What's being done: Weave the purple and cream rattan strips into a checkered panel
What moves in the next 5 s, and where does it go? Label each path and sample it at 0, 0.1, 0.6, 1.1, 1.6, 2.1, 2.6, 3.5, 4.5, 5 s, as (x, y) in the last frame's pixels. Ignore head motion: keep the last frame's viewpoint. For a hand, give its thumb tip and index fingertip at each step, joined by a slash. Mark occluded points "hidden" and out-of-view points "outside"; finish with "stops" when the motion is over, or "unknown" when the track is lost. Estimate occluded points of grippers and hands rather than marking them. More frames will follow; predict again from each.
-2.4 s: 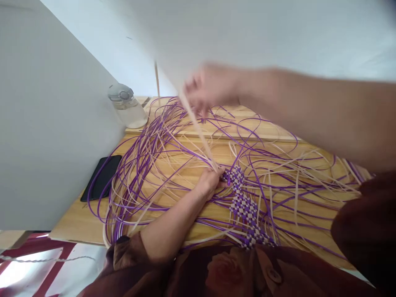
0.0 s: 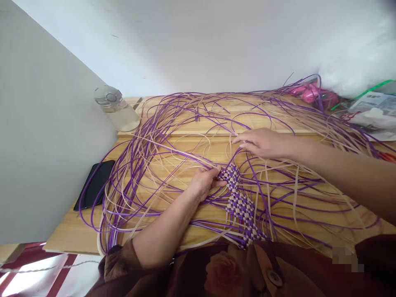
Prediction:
left hand: (225, 168)/(225, 170) (227, 170)/(227, 169) (230, 171)/(227, 172) (231, 173)/(228, 170) (231, 174)/(230, 169) (232, 173)/(230, 172) (230, 174)/(228, 176) (233, 173)/(228, 175) (231, 169)/(222, 172) (231, 169)/(222, 171)
right hand: (240, 146)/(235, 148) (233, 157)/(228, 159) (230, 157)/(237, 162) (239, 154)/(231, 155) (233, 173)/(227, 160) (229, 175)/(220, 160) (221, 161)/(226, 162) (224, 173)/(228, 172) unknown

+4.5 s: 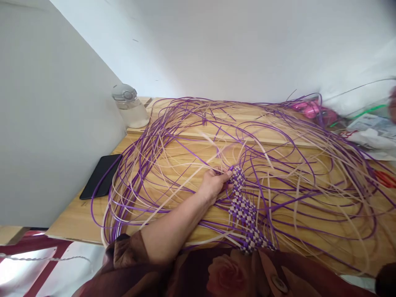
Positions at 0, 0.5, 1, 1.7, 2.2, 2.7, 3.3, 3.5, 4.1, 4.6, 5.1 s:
purple rattan strip: hidden (247, 149) (370, 64) hidden hidden hidden hidden hidden hidden hidden hidden
purple rattan strip: hidden hidden hidden hidden hidden hidden hidden (264, 191) (289, 163) hidden hidden
left hand: (237, 172)/(228, 174) (238, 171)/(228, 173) (238, 171)/(229, 174) (238, 172)/(233, 174) (238, 171)/(234, 176) (239, 174)/(236, 178) (236, 173)/(233, 179) (236, 173)/(231, 177) (236, 175)/(230, 176) stops

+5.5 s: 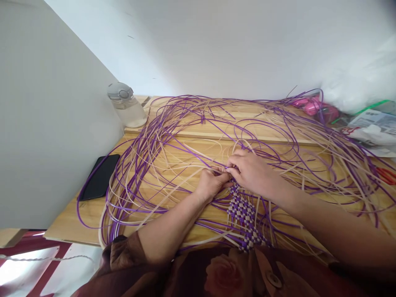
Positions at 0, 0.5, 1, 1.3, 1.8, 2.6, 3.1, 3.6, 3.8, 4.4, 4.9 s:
purple rattan strip: hidden hidden hidden (204, 160) (200, 162) (175, 61) hidden hidden hidden hidden hidden
left hand: (236, 174)/(229, 176) (233, 174)/(226, 174) (234, 174)/(227, 174) (237, 174)/(229, 173) (237, 173)/(230, 167) (236, 174)/(227, 174) (237, 173)/(230, 171) (232, 169)/(228, 169) (231, 169)/(227, 168) (234, 169)/(231, 173) (230, 168)/(227, 174)

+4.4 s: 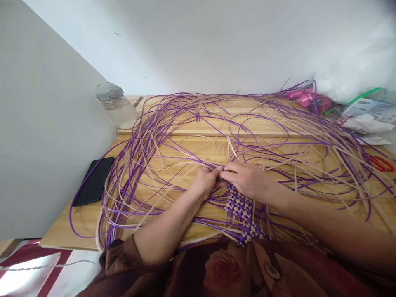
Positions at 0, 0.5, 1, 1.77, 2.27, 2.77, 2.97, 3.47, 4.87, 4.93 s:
left hand: (230, 165)/(227, 169) (225, 165)/(223, 171) (225, 165)/(219, 175) (229, 170)/(220, 179) (232, 168)/(230, 169) (226, 163)/(225, 169) (226, 167)/(225, 167) (233, 171)/(230, 169) (229, 170)/(226, 170) (229, 171)/(225, 170)
right hand: (226, 178)/(223, 179) (227, 186)/(223, 181) (223, 183)/(230, 190) (221, 185)/(224, 194) (229, 160)/(230, 165) unknown

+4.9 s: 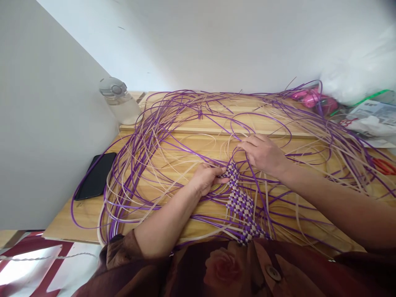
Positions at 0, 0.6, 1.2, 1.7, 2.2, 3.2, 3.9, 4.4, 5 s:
cream rattan strip: hidden hidden hidden hidden (188, 170) (202, 132) (251, 144) (299, 149) hidden
right hand: (247, 149)/(237, 148) (232, 155)/(234, 162) (228, 171)/(223, 172) (229, 161)/(226, 162) (221, 165)/(223, 168) (218, 152)/(221, 151) (253, 161)/(261, 164) (336, 113)/(316, 115) (232, 171)/(236, 181)

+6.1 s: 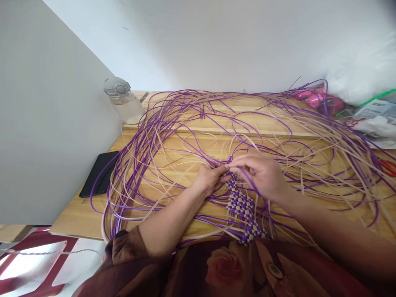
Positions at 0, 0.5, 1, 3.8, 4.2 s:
purple rattan strip: (249, 177) (272, 148) hidden hidden hidden
cream rattan strip: hidden hidden hidden (216, 138) (189, 128)
right hand: (233, 170)/(229, 168) (245, 138)/(245, 143) (297, 94)/(285, 114) (224, 156)/(224, 158) (228, 140)/(231, 144)

